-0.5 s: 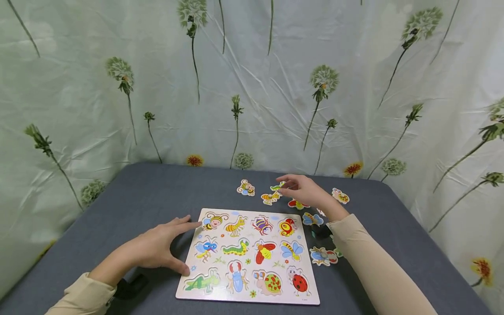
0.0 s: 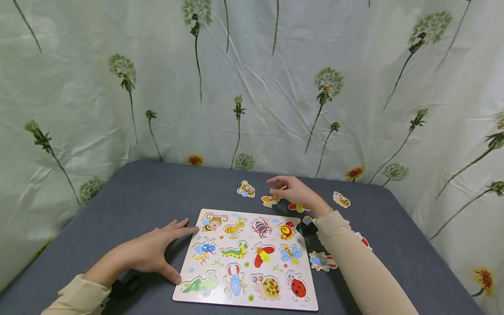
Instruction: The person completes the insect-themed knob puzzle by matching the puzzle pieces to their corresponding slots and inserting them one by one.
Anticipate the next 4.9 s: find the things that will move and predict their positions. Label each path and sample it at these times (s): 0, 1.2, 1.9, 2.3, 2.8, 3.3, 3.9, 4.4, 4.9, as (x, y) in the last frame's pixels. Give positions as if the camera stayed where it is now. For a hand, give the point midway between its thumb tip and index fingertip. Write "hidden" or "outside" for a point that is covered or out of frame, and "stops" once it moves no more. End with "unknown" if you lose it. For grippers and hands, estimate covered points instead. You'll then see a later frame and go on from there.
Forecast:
bee puzzle piece with blue wings: (247, 189) (247, 189) (246, 189) (244, 191) (240, 193) (238, 195) (237, 195) (233, 197) (232, 199)
right hand: (266, 188) (249, 188) (244, 190) (241, 192) (239, 193) (236, 195) (235, 195) (232, 197) (231, 199)

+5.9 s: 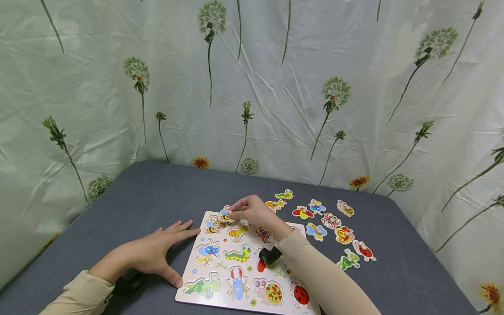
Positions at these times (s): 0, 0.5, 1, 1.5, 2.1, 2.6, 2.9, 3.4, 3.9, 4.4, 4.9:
bee puzzle piece with blue wings: (227, 214) (217, 221) stops
right hand: (225, 215) (218, 220) (214, 225) (212, 226) (211, 227) (211, 227) (211, 226) (219, 218) (231, 211) (246, 206) (258, 202)

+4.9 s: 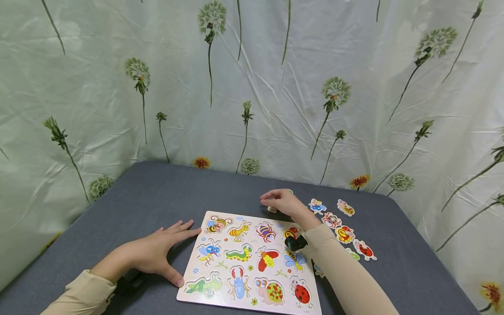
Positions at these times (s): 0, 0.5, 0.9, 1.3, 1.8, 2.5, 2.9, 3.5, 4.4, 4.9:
yellow-orange striped ant puzzle piece: (273, 208) (273, 208) (275, 206) (275, 206) (274, 206) (272, 206) (269, 206) (267, 207) (254, 212) (247, 218)
right hand: (259, 202) (269, 201) (273, 203) (272, 203) (271, 205) (270, 206) (268, 205) (265, 206) (253, 211) (247, 218)

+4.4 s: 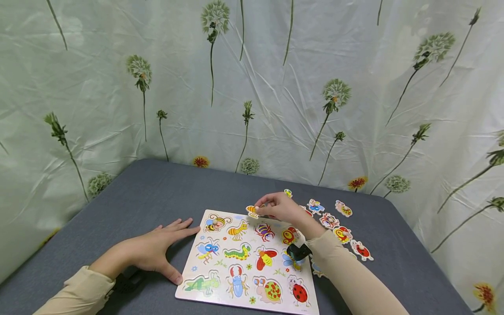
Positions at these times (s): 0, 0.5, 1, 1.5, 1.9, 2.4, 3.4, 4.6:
yellow-orange striped ant puzzle piece: (255, 211) (248, 217) (243, 224) (239, 229) stops
right hand: (253, 211) (247, 217) (241, 223) (238, 228) stops

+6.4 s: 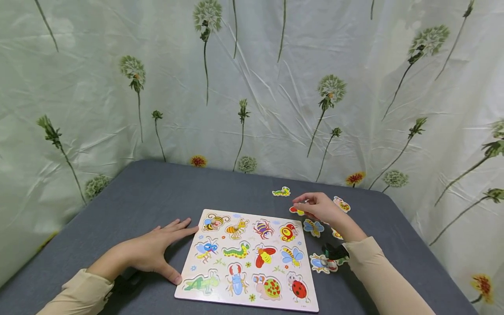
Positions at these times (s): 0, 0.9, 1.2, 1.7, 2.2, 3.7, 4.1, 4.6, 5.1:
red and purple spider puzzle piece: (328, 217) (328, 217) (328, 216) (328, 216) (329, 214) (334, 212) (332, 210) (327, 210) (315, 209)
right hand: (293, 206) (322, 208) (327, 213) (327, 219) (328, 217) (334, 212) (333, 210) (326, 210) (315, 209)

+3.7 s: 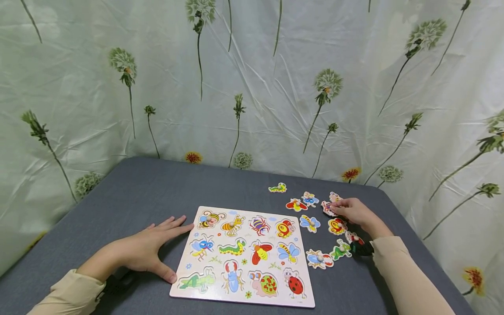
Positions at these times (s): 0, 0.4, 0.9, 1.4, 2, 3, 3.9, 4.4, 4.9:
red and purple spider puzzle piece: (330, 208) (329, 206) (323, 206) (312, 205) (298, 207) (275, 216) (262, 224) stops
right hand: (330, 208) (329, 206) (323, 206) (312, 206) (297, 208) (274, 216) (261, 223) (259, 226) (258, 226)

